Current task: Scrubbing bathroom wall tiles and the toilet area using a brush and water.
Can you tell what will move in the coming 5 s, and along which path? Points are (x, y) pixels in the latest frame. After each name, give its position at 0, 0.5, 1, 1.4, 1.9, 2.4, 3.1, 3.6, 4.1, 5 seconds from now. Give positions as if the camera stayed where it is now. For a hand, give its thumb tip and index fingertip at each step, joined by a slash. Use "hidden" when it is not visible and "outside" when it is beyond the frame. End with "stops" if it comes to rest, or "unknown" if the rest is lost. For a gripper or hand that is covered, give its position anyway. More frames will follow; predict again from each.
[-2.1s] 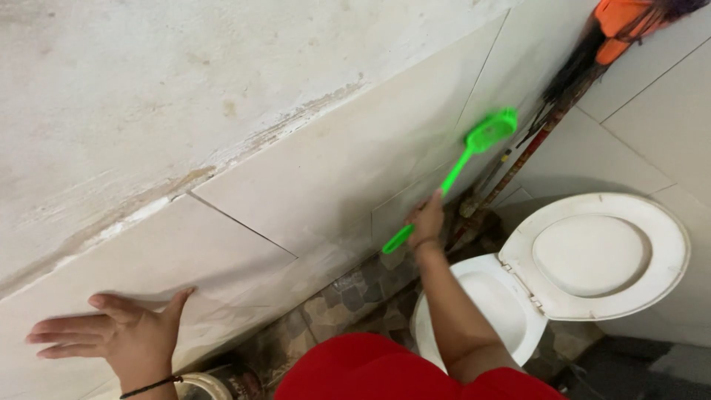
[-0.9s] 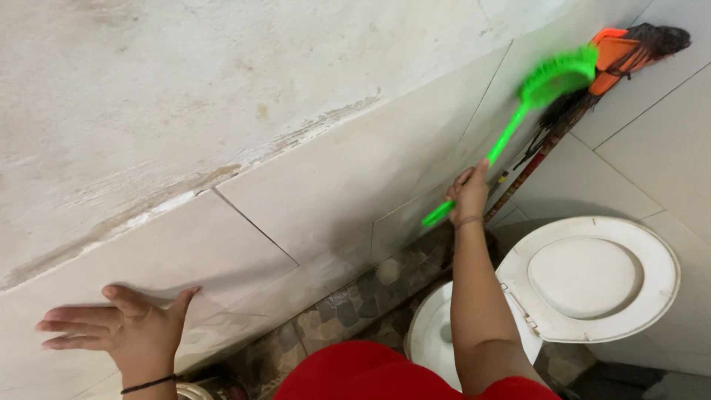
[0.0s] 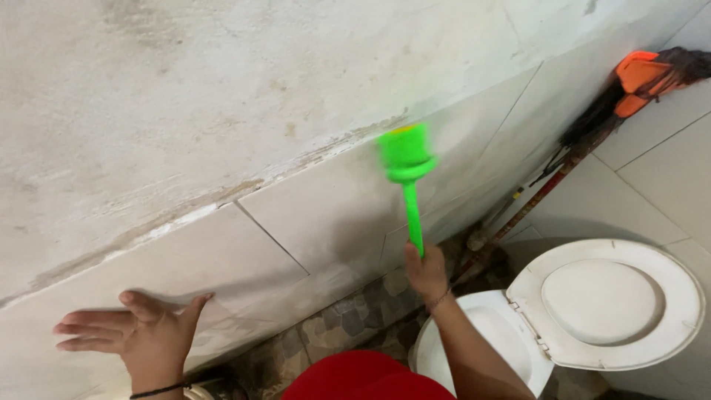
green long-handled scrub brush: (410, 194) (470, 169) (524, 148) (548, 136) (508, 173) (444, 237) (257, 292) (271, 397) (367, 396) outside
left hand: (205, 303)/(116, 300) (207, 302)/(124, 297) (207, 303)/(123, 297) (204, 305)/(120, 300) (204, 306)/(118, 302) (222, 304)/(145, 298) outside outside outside outside
right hand: (427, 229)/(425, 245) (456, 215)/(443, 233) (490, 198)/(470, 215) (503, 170)/(485, 192) (471, 209)/(453, 228) (426, 267)/(411, 286) (261, 346)/(282, 348) outside outside outside

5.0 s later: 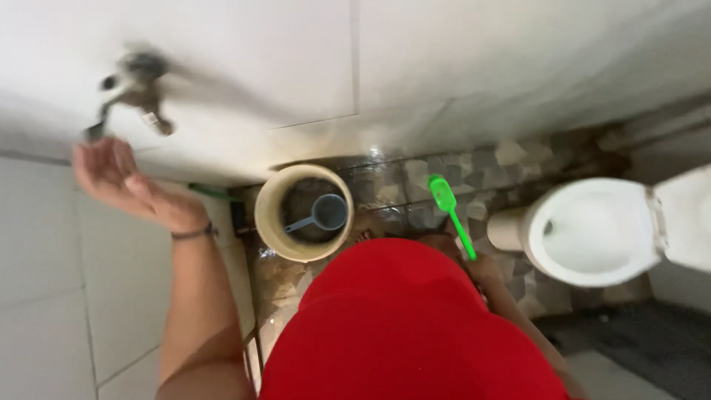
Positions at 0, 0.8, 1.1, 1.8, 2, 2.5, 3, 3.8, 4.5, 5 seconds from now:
green long-handled scrub brush: (455, 220) (461, 312) (483, 326) (475, 232) (468, 206) (441, 216) (445, 204) (457, 200) (413, 213) (413, 216)
left hand: (155, 178)/(101, 152) (372, 294)/(363, 297) (399, 329)/(391, 328) (401, 252)/(394, 251) (408, 215)/(404, 207) (432, 180)/(429, 170) (430, 184)/(428, 174) (410, 180)/(406, 172) (424, 158)/(419, 149) (416, 160)/(419, 149)
right hand: (460, 259)/(470, 259) (482, 360)/(480, 357) (503, 375)/(503, 379) (472, 261)/(479, 257) (465, 230)/(473, 221) (449, 223)/(448, 218) (456, 217)/(455, 216) (465, 210)/(469, 212) (427, 218)/(431, 218) (431, 218)/(432, 212)

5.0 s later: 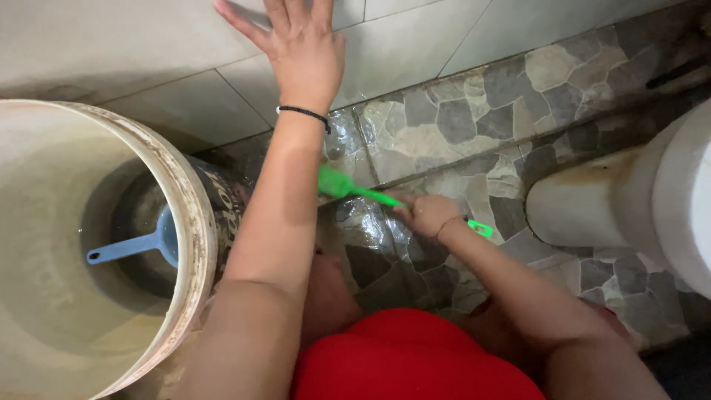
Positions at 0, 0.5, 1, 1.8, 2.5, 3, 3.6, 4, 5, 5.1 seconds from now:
green long-handled scrub brush: (383, 199) (390, 190) (401, 170) (376, 109) (414, 146) (420, 150) (452, 154) (458, 154) (462, 146) (460, 148)
blue plastic water dipper: (163, 239) (163, 239) (163, 239) (163, 239) (246, 228) (165, 244) hidden hidden (329, 158) (307, 153)
left hand: (336, 35)/outside (344, 40)/outside (346, 42)/outside (407, 178)/(406, 143) (205, 267)/(202, 250) (144, 269)/(116, 262) unknown
right hand: (423, 198)/(423, 183) (433, 191)/(438, 185) (437, 183)/(450, 188) (439, 171)/(441, 155) (442, 164)/(439, 146) (447, 169)/(443, 149) (463, 166)/(460, 148) (461, 165)/(462, 150) (476, 156)/(471, 138) (474, 157)/(470, 140)

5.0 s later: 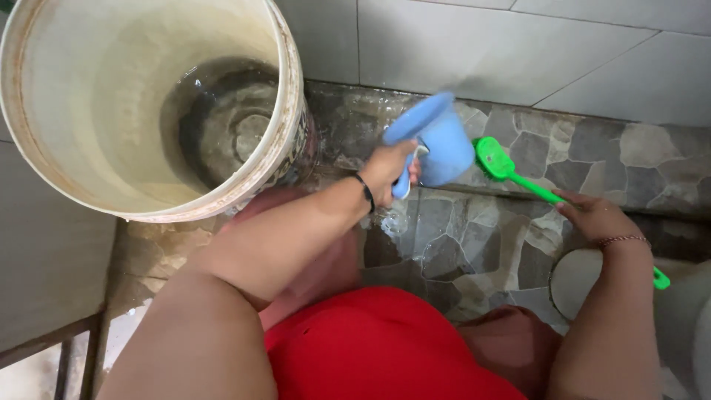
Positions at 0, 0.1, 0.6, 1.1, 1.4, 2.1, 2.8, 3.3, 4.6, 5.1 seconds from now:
green long-handled scrub brush: (544, 193) (543, 194) (481, 191) (557, 187) (526, 190) (546, 196) (525, 220) (553, 221) (695, 260) outside
blue plastic water dipper: (430, 141) (411, 126) (465, 130) (442, 115) (448, 121) (420, 131) (414, 136) (415, 132) (376, 140) (387, 130)
left hand: (416, 144)/(417, 157) (408, 133)/(412, 146) (439, 158)/(430, 160) (425, 153)/(415, 146) (425, 152)/(413, 147) (388, 161)/(369, 155) (389, 149)/(373, 141) (391, 146)/(374, 138) (362, 151)/(338, 164) (365, 132)/(344, 142)
right hand: (556, 208)/(555, 191) (554, 208)/(554, 191) (491, 207)/(495, 189) (546, 212)/(560, 204) (527, 219)/(538, 210) (551, 220)/(556, 224) (550, 251)/(552, 241) (558, 256)/(562, 241) (696, 304)/(704, 277) outside

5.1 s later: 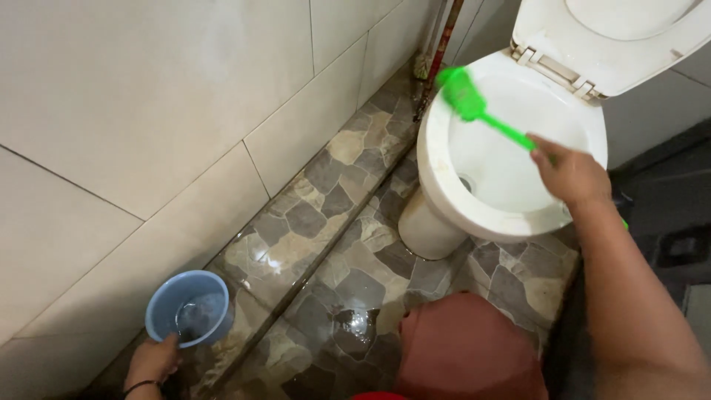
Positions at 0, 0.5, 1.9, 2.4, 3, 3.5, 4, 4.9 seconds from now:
green long-handled scrub brush: (513, 134) (516, 137) (591, 155) (550, 180) (516, 166) (522, 152) (528, 147) (521, 153)
blue plastic water dipper: (190, 310) (184, 309) (185, 312) (211, 280) (243, 239) (345, 110) (419, 46) (305, 153)
right hand: (531, 155)/(530, 139) (530, 162)/(530, 147) (597, 166)/(586, 159) (552, 177)/(552, 177) (520, 170)/(514, 167) (539, 145)/(523, 139) (525, 151)/(507, 150) (522, 164)/(515, 159)

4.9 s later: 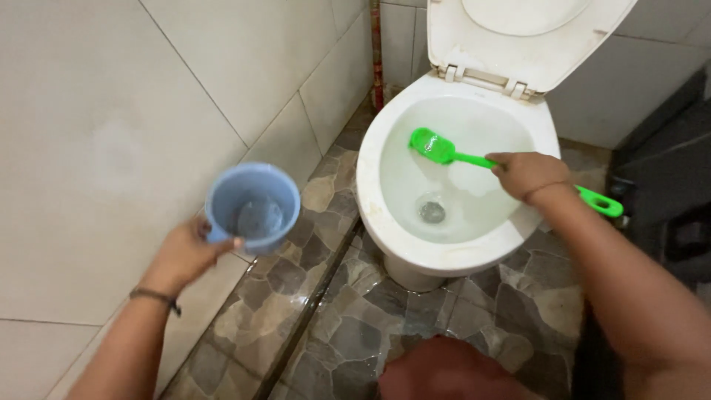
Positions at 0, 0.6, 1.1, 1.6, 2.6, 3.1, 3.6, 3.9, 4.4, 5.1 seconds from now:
green long-handled scrub brush: (494, 166) (534, 190) (378, 234) (297, 329) (305, 260) (325, 242) (335, 242) (285, 329) (345, 230) (274, 321)
blue plastic water dipper: (252, 208) (187, 328) (185, 355) (190, 365) (141, 359) (134, 354) (139, 360) (149, 367) (180, 396) (162, 366)
left hand: (242, 242)/(219, 227) (181, 357)/(161, 356) (183, 381)/(163, 375) (186, 365)/(186, 365) (130, 389)/(118, 392) (109, 390)/(115, 395) (116, 393)/(117, 396) (126, 391)/(124, 395) (159, 385)/(158, 382) outside
right hand: (496, 179)/(490, 172) (528, 172)/(531, 172) (428, 245)/(419, 231) (303, 330)/(295, 322) (323, 274)/(327, 265) (330, 267)/(338, 264) (353, 273)/(360, 270) (324, 320)/(329, 311) (358, 240)/(357, 226) (297, 322)/(299, 308)

